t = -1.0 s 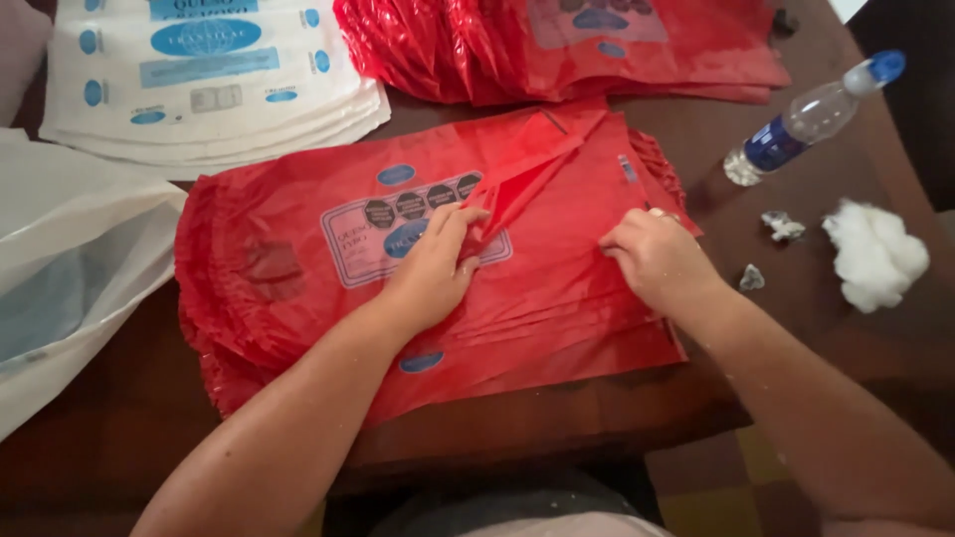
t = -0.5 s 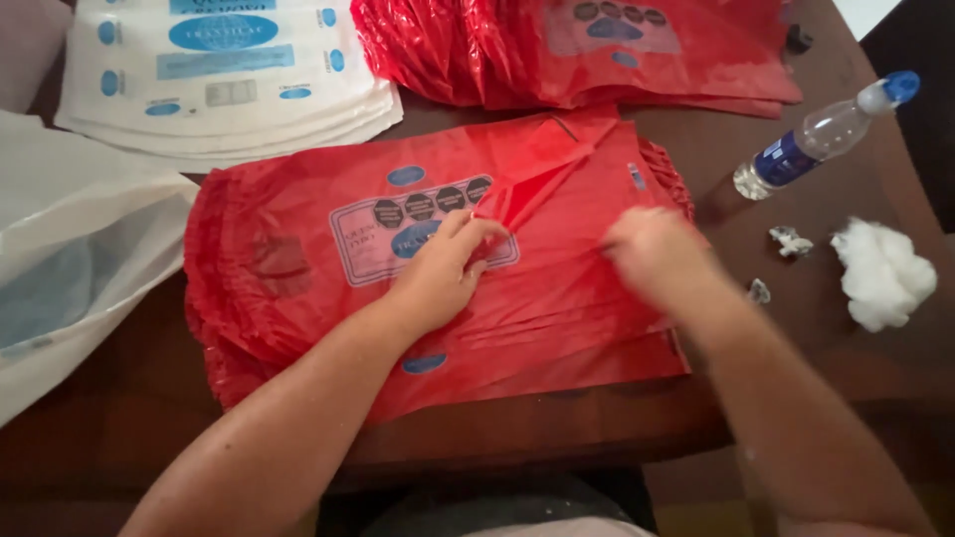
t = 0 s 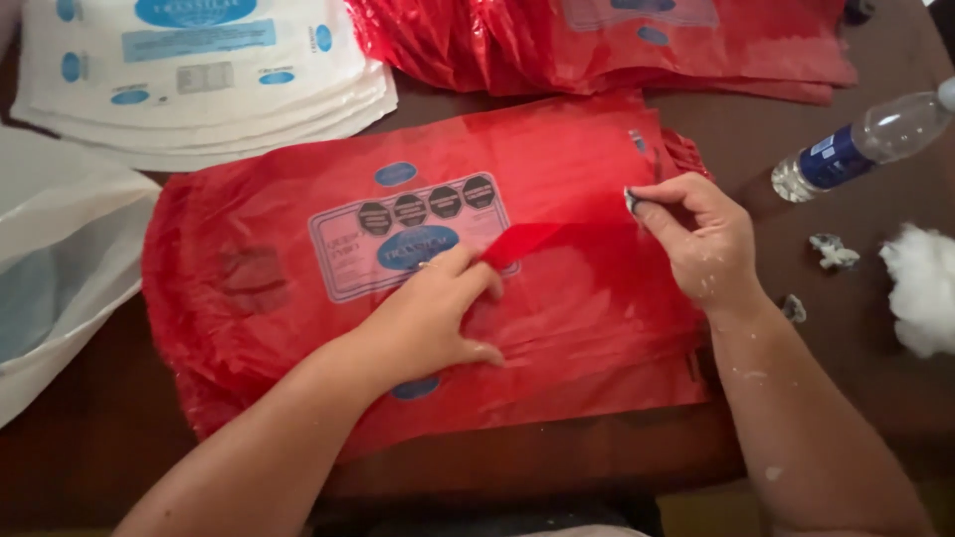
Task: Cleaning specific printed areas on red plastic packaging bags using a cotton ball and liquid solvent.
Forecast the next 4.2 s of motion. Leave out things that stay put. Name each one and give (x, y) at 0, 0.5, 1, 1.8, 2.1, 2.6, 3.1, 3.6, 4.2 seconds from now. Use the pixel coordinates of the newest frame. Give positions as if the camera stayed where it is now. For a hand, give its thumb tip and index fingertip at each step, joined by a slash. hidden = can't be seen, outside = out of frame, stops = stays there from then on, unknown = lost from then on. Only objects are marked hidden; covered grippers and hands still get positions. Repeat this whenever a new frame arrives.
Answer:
small ink-stained cotton wad: (631, 200) (647, 194) (569, 271) hidden hidden hidden hidden (621, 220) (629, 216)
left hand: (499, 360)/(495, 294) (494, 300)/(490, 290) (461, 261)/(480, 262) (495, 343)/(498, 269) (493, 342)/(498, 268) (496, 344)/(498, 267) (496, 344)/(497, 267) (499, 341)/(499, 275) (481, 362)/(486, 312)
right hand: (631, 202)/(630, 189) (646, 197)/(647, 184) (572, 281)/(569, 276) (591, 289)/(586, 287) (541, 310)/(541, 312) (542, 309)/(541, 307) (535, 307)/(543, 308) (628, 226)/(624, 206) (639, 218)/(638, 200)

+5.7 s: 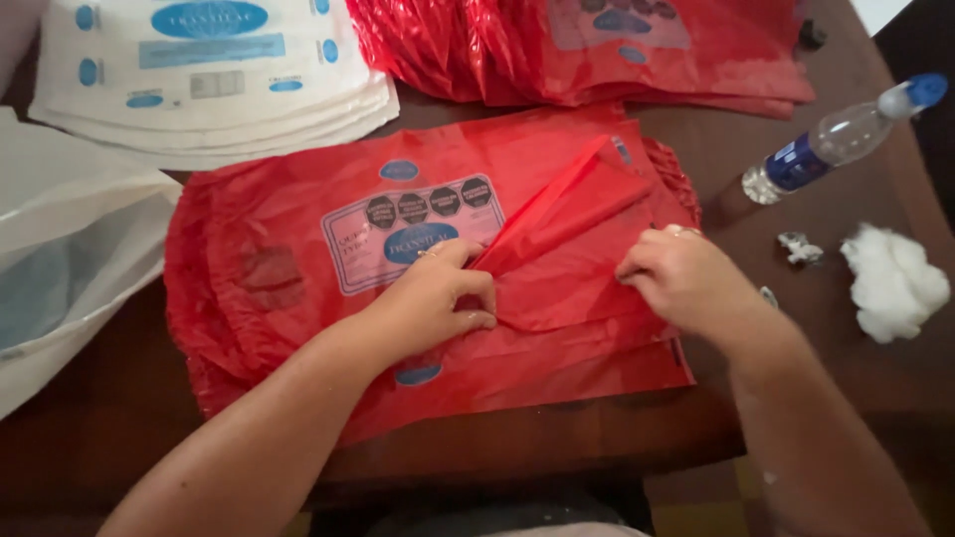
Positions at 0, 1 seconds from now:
left hand: (490, 322)/(487, 310) (473, 269)/(481, 279)
right hand: (630, 273)/(627, 273) (579, 302)/(578, 294)

